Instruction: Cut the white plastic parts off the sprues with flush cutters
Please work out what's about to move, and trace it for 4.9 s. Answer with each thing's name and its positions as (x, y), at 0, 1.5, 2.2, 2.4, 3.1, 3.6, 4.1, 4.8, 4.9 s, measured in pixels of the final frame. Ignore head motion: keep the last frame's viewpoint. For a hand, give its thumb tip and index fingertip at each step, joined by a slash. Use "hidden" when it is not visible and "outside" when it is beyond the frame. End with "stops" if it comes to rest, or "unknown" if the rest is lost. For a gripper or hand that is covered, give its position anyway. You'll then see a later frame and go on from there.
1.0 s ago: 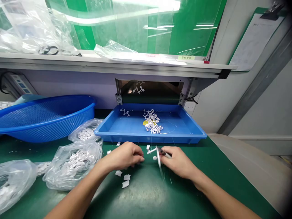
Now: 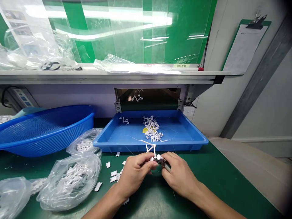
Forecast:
flush cutters: (162, 161) (163, 164) (155, 175) (156, 174) (165, 154) (165, 158) (163, 161) outside outside
white plastic sprue: (153, 149) (139, 174) (132, 173) (129, 173) (152, 154) (157, 162) (160, 167) (173, 215) outside
left hand: (156, 163)/(158, 160) (80, 142)/(83, 142) (123, 171)/(128, 168) (122, 167)/(123, 169) (151, 152)/(154, 148) (154, 158)/(158, 152) (156, 162)/(162, 158) (138, 131)/(141, 130) (98, 186)/(102, 190)
right hand: (167, 168)/(161, 165) (166, 168)/(162, 164) (161, 179)/(153, 175) (161, 177)/(153, 174) (160, 162)/(158, 160) (167, 164)/(163, 160) (167, 165)/(164, 166) outside/(170, 214) outside

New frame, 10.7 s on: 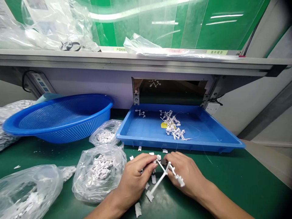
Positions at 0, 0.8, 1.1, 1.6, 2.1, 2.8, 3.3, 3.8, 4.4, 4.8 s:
flush cutters: (165, 162) (172, 175) (189, 157) (186, 141) (188, 142) (182, 150) (184, 146) (176, 151) (181, 158) (187, 151)
white plastic sprue: (165, 172) (174, 189) (183, 178) (179, 164) (188, 164) (191, 177) (154, 131) (166, 138) (169, 147) (172, 158)
small white round plastic part: hidden hidden hidden hidden hidden hidden hidden (168, 151) (173, 161) (161, 143)
left hand: (155, 164)/(160, 159) (104, 163)/(107, 163) (132, 161)/(135, 151) (173, 156)/(166, 154) (179, 160)/(176, 151) (180, 183)/(183, 187) (163, 143)/(160, 142) (172, 150)/(170, 152) (177, 161)/(171, 162) (162, 143)/(159, 145)
right hand: (169, 167)/(169, 169) (173, 181)/(178, 186) (191, 176)/(185, 173) (183, 153)/(174, 146) (183, 153)/(181, 152) (187, 166)/(183, 165) (183, 150)/(184, 153) (182, 157)/(178, 153) (188, 165)/(191, 167) (189, 158)/(181, 153)

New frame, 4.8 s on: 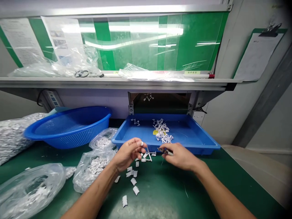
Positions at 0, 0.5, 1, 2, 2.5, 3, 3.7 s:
flush cutters: (164, 151) (147, 172) (151, 169) (155, 154) (152, 157) (153, 158) (160, 163)
white plastic sprue: (149, 155) (145, 168) (151, 161) (144, 146) (147, 149) (148, 148) (157, 162)
small white round plastic part: (142, 144) outside hidden hidden hidden hidden hidden
left hand: (142, 143)/(141, 146) outside (93, 141)/(94, 136) (142, 156)/(144, 155) (144, 158)/(146, 156) (144, 160)/(147, 158) (130, 158)/(134, 159)
right hand: (165, 156)/(160, 153) (152, 175)/(149, 170) (150, 172)/(149, 173) (158, 158)/(154, 155) (156, 162)/(155, 161) (157, 162)/(157, 163) (163, 169)/(163, 164)

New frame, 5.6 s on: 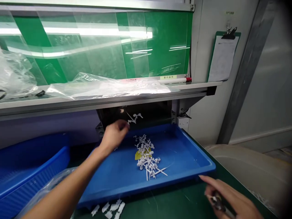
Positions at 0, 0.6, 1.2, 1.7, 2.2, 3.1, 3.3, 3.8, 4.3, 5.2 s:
flush cutters: (220, 204) outside outside outside outside outside outside (175, 217) outside (160, 202)
white plastic sprue: (134, 119) outside outside outside outside outside outside outside outside outside
left hand: (128, 127)/(128, 126) outside outside unknown
right hand: (212, 202)/(202, 178) outside outside outside outside outside outside outside outside outside/(154, 212)

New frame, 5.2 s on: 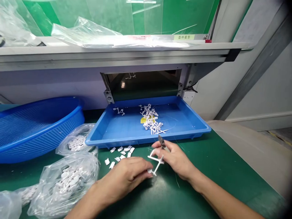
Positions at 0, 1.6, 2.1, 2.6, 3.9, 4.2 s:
flush cutters: (162, 143) (167, 176) (197, 153) (221, 135) (151, 182) (167, 190)
white plastic sprue: (157, 163) (153, 196) hidden hidden hidden hidden
white plastic sprue: (119, 111) (119, 111) (119, 111) (121, 114) (139, 162) (152, 174)
left hand: (150, 174)/(153, 171) (135, 187)/(138, 180) (87, 122)/(92, 124) (126, 110)/(124, 111) (128, 188)/(136, 184) (138, 194)/(143, 198)
right hand: (158, 151)/(157, 149) (163, 180)/(160, 175) unknown

